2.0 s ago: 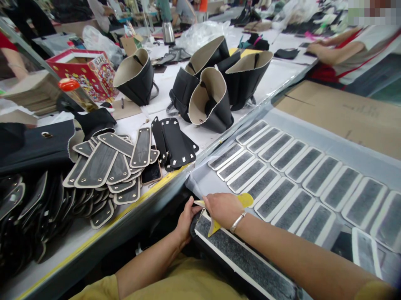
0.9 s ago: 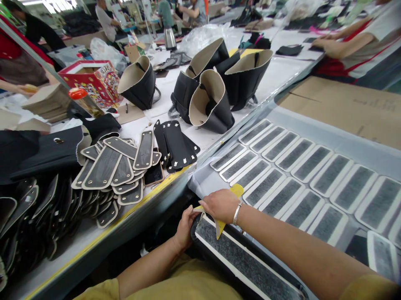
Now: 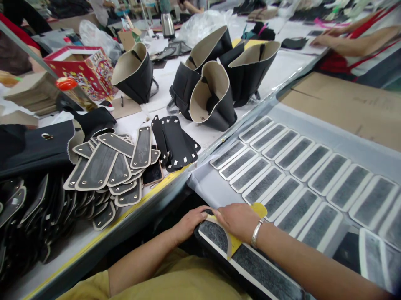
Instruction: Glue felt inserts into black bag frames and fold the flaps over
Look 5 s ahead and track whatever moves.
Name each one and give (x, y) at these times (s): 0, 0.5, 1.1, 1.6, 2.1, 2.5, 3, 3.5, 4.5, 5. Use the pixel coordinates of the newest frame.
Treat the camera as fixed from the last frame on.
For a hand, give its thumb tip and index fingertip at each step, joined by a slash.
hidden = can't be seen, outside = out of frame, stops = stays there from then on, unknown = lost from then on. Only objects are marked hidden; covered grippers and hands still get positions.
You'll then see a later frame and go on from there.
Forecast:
yellow plastic scraper tool: (239, 229) (215, 223) (200, 207) (200, 211) outside outside outside outside (213, 284) outside
black bag with felt insert: (247, 267) (235, 262) (226, 256) (228, 262) (227, 256) (243, 272) (244, 276) (251, 284) (242, 278) (240, 271)
left hand: (207, 213)/(216, 212) (196, 218)/(206, 207) (198, 218)/(209, 208) (194, 218)/(205, 207) (209, 239)/(215, 213) outside/(289, 276) outside (238, 293)/(259, 250) (223, 255)/(250, 241) (242, 293)/(262, 254)
right hand: (214, 213)/(223, 218) (208, 198)/(213, 210) (206, 182)/(193, 195) (216, 184)/(197, 196) (338, 284)/(277, 257) outside outside outside outside/(218, 299) outside

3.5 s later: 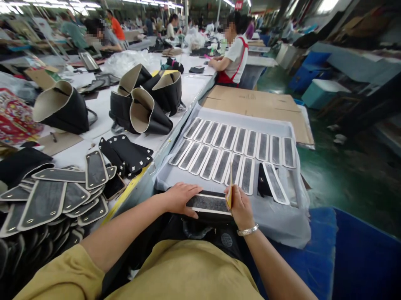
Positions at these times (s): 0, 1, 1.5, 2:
yellow plastic scraper tool: (230, 190) (186, 228) (269, 225) hidden
left hand: (197, 217)/(204, 190) (184, 204)/(199, 189) (204, 220)/(208, 193) (203, 219)/(208, 193)
right hand: (235, 186)/(229, 196) (185, 240)/(192, 236) (260, 219)/(266, 226) unknown

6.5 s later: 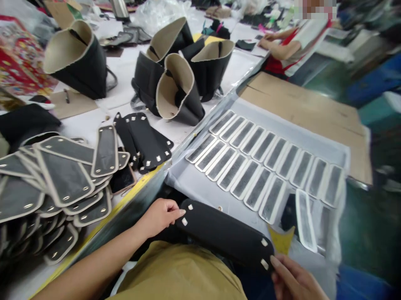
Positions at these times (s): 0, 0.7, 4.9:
left hand: (184, 211)/(175, 220) (185, 215)/(173, 221) (181, 213)/(182, 207)
right hand: (265, 254)/(267, 274) (272, 256)/(275, 271) (265, 255)/(271, 274)

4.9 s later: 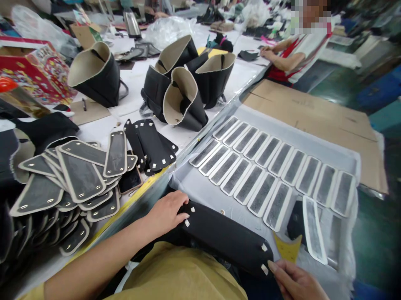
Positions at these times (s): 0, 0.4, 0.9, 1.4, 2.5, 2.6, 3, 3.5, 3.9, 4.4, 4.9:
black bag with felt insert: (216, 257) hidden hidden hidden (238, 267) (238, 269) (240, 271) (240, 265) (237, 269) (237, 266) hidden
left hand: (184, 214)/(184, 208) (213, 244)/(214, 239) (229, 253)/(231, 245) (229, 255)/(233, 246) (257, 274)/(268, 260) (257, 274)/(268, 261) (255, 273)/(267, 261) (259, 274)/(271, 264) (259, 278)/(269, 265) (259, 275)/(269, 263) (223, 255)/(239, 225)
right hand: (266, 259)/(274, 280) (270, 258)/(278, 277) (275, 260)/(279, 278) (285, 272)/(286, 287) (280, 263)/(286, 280) (287, 268)/(288, 283) (280, 272)/(280, 284) (275, 268)/(280, 285) (284, 271)/(275, 282) (273, 273)/(278, 287) (275, 255)/(277, 240)

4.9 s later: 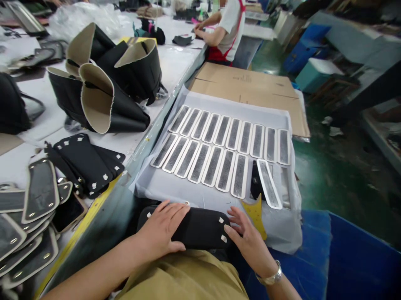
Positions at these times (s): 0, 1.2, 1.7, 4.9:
black base panel with metal studs: (185, 227) (177, 230) (172, 227) hidden
left hand: (184, 245)/(192, 210) (162, 250)/(174, 213) (158, 252)/(162, 207) unknown
right hand: (228, 224)/(231, 208) (187, 250)/(190, 214) (180, 231)/(190, 215) unknown

